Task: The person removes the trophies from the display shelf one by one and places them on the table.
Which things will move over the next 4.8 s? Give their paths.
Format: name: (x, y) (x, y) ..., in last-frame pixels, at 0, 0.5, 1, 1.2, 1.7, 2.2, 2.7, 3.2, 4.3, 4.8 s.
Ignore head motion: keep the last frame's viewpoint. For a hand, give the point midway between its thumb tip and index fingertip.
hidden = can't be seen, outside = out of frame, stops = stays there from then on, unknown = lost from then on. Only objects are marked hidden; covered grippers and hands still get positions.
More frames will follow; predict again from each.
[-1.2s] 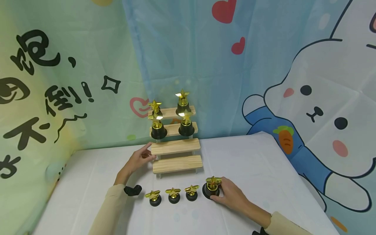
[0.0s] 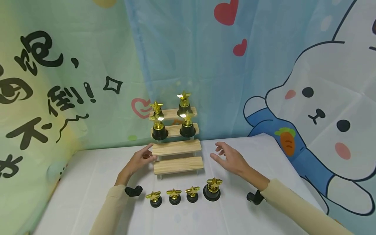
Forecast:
large gold star trophy: (187, 125) (187, 125) (187, 125) (187, 125) (188, 126) (187, 125) (183, 130) (175, 141) (159, 183) (153, 198)
right hand: (219, 149) (213, 139) (205, 130) (200, 127) (194, 126) (194, 127) (190, 131) (183, 141) (166, 183) (162, 194)

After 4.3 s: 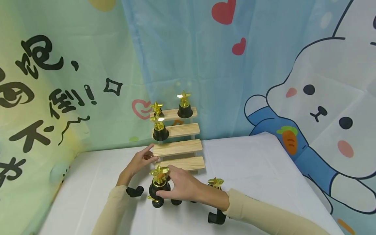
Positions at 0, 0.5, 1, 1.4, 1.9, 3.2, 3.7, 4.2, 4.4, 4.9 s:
large gold star trophy: (160, 183) (154, 198) (154, 209) (155, 213) (156, 217) (156, 220) stops
right hand: (167, 183) (163, 194) (161, 207) (165, 211) (165, 212) (167, 215) (174, 215) (180, 180) (186, 162) (191, 148)

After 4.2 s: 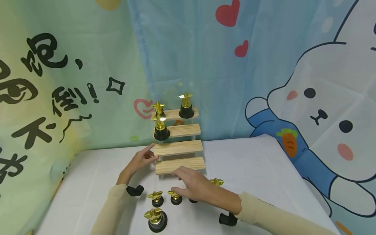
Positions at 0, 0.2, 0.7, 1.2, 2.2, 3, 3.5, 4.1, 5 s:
large gold star trophy: (161, 129) (161, 129) (161, 129) (161, 129) (161, 129) (158, 140) (163, 161) (167, 180) (173, 201)
right hand: (180, 180) (187, 162) (192, 149) (182, 133) (169, 130) (166, 140) (171, 161) (176, 181) (183, 201)

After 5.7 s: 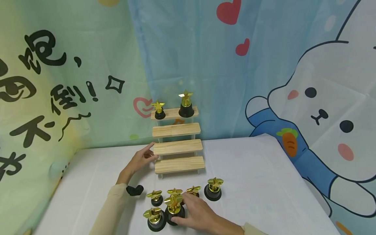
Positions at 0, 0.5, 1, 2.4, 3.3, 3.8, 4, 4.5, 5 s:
right hand: (183, 207) (183, 208) (183, 212) (190, 198) (204, 141) (204, 131) (203, 123) (198, 113) (194, 107)

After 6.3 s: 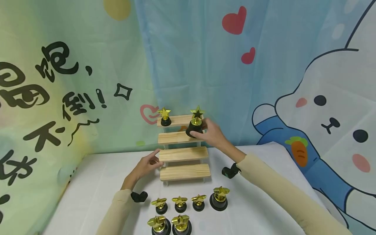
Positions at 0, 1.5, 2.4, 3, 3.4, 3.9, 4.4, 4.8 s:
large gold star trophy: (196, 123) (200, 193) (204, 221) (203, 224) stops
right hand: (203, 128) (206, 193) (210, 217) (209, 220) (210, 221) (215, 220) (211, 212) (205, 203)

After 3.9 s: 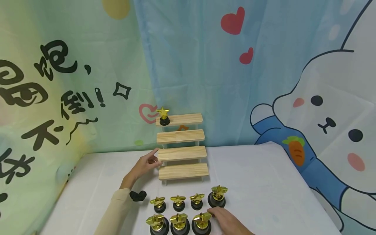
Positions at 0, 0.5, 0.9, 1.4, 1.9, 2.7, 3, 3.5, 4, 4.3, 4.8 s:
small gold star trophy: (164, 116) (164, 116) (164, 116) (164, 116) (164, 116) (164, 116) (164, 116) (165, 116) (169, 117) (172, 125) (178, 153)
right hand: (213, 218) (209, 210) (204, 201) (205, 161) (205, 141) (182, 119) (175, 117) (172, 121) (176, 124) (177, 132) (183, 157)

